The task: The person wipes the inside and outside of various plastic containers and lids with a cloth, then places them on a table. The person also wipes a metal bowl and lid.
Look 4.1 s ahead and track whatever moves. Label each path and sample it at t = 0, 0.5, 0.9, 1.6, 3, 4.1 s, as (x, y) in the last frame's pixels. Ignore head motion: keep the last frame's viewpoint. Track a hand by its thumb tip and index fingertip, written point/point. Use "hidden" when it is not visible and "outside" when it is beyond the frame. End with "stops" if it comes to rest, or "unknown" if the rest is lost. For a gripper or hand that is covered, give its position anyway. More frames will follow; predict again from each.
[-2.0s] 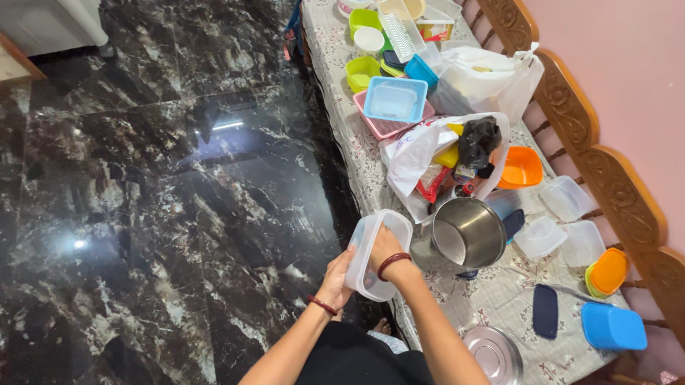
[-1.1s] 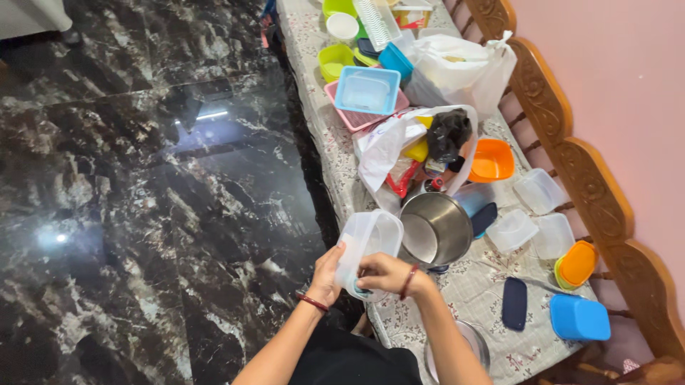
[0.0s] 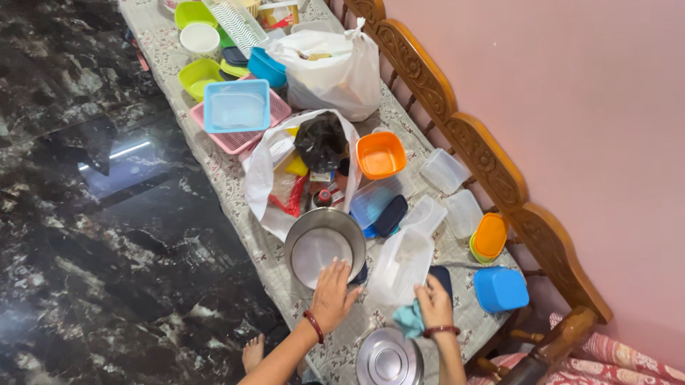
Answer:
clear oblong container with white label: (401, 266) (387, 199) stops
light blue cloth: (409, 319) (379, 230) (396, 271) (412, 336) (430, 296) (338, 303)
round steel lid: (389, 360) (389, 360) (389, 360) (389, 337) (401, 303) (401, 303)
navy oblong lid: (441, 282) (441, 282) (441, 282) (441, 282) (429, 284) (365, 290)
left hand: (359, 290)/(347, 265) (347, 287)/(339, 289) (346, 289)/(337, 289) (343, 288)/(334, 289) (345, 292)/(334, 292) (324, 292)/(343, 289)
right hand: (416, 287)/(416, 274) (386, 207)/(388, 203) (387, 249)/(385, 245) (414, 316)/(415, 319) (434, 277)/(442, 278) (341, 326)/(339, 307)

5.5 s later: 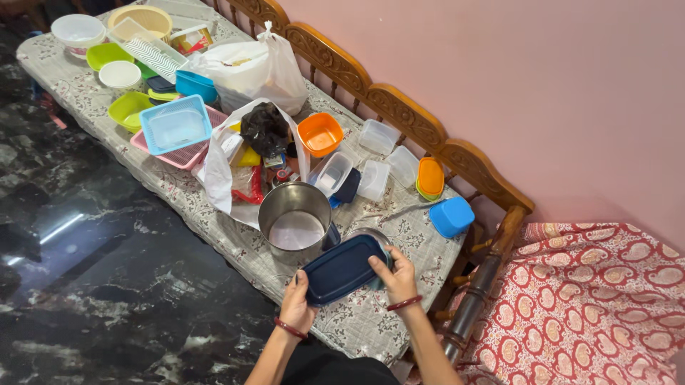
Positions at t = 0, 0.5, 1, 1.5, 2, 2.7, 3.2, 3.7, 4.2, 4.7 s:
light blue cloth: (383, 274) (313, 289) (294, 279) (296, 272) (306, 247) (263, 303) (272, 275) (271, 273) (258, 304) (266, 296)
navy oblong lid: (344, 268) (326, 259) (324, 264) (312, 277) (308, 292) (298, 304) (283, 297) (284, 295) (300, 326) (297, 310)
left hand: (300, 270)/(319, 264) (289, 278)/(305, 257) (296, 291)/(302, 269) (309, 302)/(299, 280) (314, 318)/(303, 288) (293, 314)/(289, 295) (293, 308)/(287, 290) (288, 314)/(283, 286) (289, 306)/(286, 292) (287, 299)/(289, 294)
right hand: (375, 258)/(374, 251) (328, 315)/(315, 298) (311, 286)/(299, 281) (307, 281)/(299, 276) (308, 248)/(303, 243) (283, 298)/(271, 298) (285, 273)/(275, 273) (283, 274)/(275, 273) (277, 301)/(264, 302) (282, 291)/(268, 294)

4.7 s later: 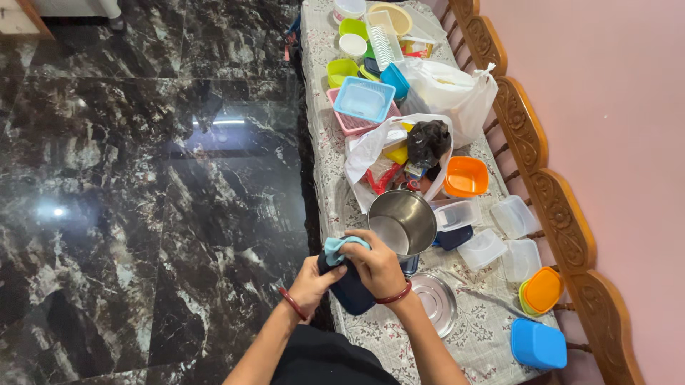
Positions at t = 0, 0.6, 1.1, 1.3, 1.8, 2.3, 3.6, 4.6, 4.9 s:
light blue cloth: (341, 248) (350, 246) (365, 244) (360, 250) (378, 239) (354, 242) (392, 262) (324, 245) (350, 245)
navy oblong lid: (347, 282) (358, 281) (355, 261) (358, 267) (358, 262) (345, 285) (330, 245) (339, 240) (345, 235)
left hand: (346, 268)/(349, 266) (348, 270)/(354, 266) (346, 262)/(353, 253) (352, 273)/(356, 263) (353, 273)/(358, 268) (351, 282)/(358, 269) (328, 238)/(326, 222) (312, 210)/(352, 217) (328, 204)/(365, 218)
right hand: (354, 255)/(345, 247) (363, 256)/(353, 246) (375, 252)/(370, 242) (371, 257)/(362, 249) (387, 244)/(384, 232) (367, 248)/(356, 239) (402, 254)/(387, 260) (305, 265)/(329, 221) (324, 258)/(365, 229)

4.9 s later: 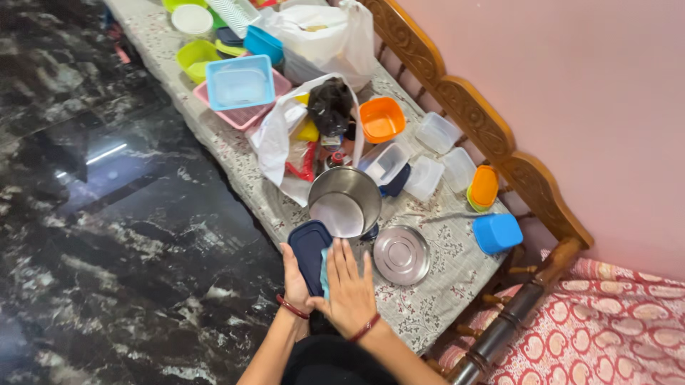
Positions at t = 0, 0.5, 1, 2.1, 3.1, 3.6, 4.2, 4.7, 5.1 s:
light blue cloth: (325, 273) (404, 327) (409, 266) (497, 259) (434, 299) hidden hidden hidden (402, 274)
navy oblong lid: (314, 258) (372, 267) (407, 238) (400, 225) stops
blue square container: (498, 233) (498, 233) (498, 233) (502, 227) (426, 253) (434, 250) (427, 264) (427, 279) (422, 278)
left hand: (281, 245)/(324, 232) (341, 236)/(384, 246) (379, 249)/(378, 259) (387, 250)/(388, 261) (423, 277)/(419, 271) (395, 249)/(397, 260) (387, 240)/(390, 258) (398, 243)/(401, 261) (388, 267)/(385, 279)
right hand: (308, 301)/(331, 250) (399, 297)/(391, 293) (408, 247)/(409, 255) (481, 246)/(517, 229) (444, 271)/(426, 272) (405, 274)/(405, 254) (395, 285)/(404, 260) (421, 259)/(424, 245) (416, 256)/(419, 238)

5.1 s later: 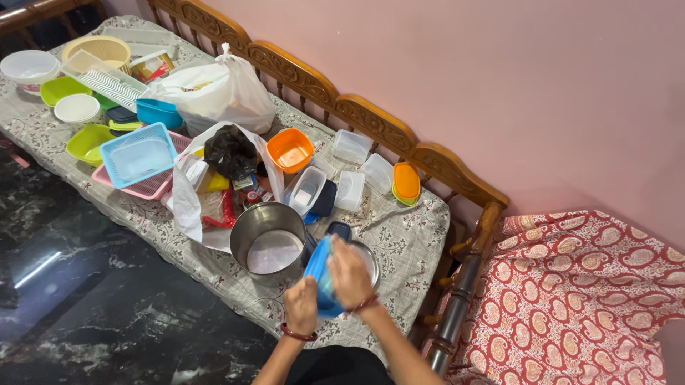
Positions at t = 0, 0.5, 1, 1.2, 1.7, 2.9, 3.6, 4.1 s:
light blue cloth: (327, 280) (304, 275) (355, 250) (333, 285) (365, 245) (365, 262) (368, 290) (412, 239)
blue square container: (325, 277) (314, 286) (321, 272) (315, 270) (325, 279) (343, 276) (345, 277) (335, 238)
left hand: (312, 278)/(318, 291) (278, 257)/(307, 266) (300, 262)/(301, 283) (279, 255)/(295, 259) (281, 254)/(296, 257) (314, 269)/(319, 256) (323, 279)/(326, 276) (336, 251)/(334, 254)
right hand: (334, 259)/(334, 242) (306, 306)/(299, 280) (363, 244)/(358, 232) (337, 270)/(345, 242) (377, 243)/(368, 237) (371, 270)/(364, 260) (384, 279)/(372, 277) (421, 224)/(417, 229)

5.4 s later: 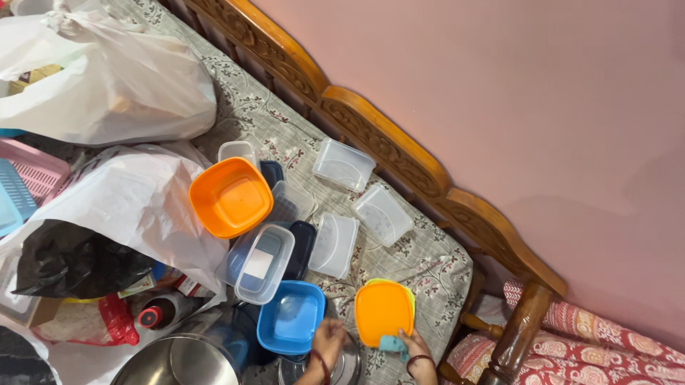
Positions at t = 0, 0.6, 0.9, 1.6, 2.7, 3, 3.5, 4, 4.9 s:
light blue cloth: (392, 344) (389, 256) (406, 292) (386, 382) (381, 313) (386, 315) outside outside outside
clear plastic container: (333, 245) (339, 246) (357, 271) (382, 322) (392, 327) stops
clear plastic container: (382, 214) (383, 217) (414, 248) (416, 327) (426, 330) stops
clear plastic container: (344, 166) (344, 166) (344, 166) (344, 166) (356, 226) (383, 323) outside outside outside
left hand: (344, 324)/(343, 319) (352, 280)/(323, 245) (367, 295)/(333, 266) (368, 306)/(357, 292) (357, 235)/(359, 228) (371, 305)/(373, 297) outside outside outside
right hand: (398, 317)/(397, 312) (386, 229)/(408, 215) (415, 273)/(426, 276) (387, 349)/(398, 337) (390, 319)/(390, 307) (374, 359)/(379, 332) outside outside outside

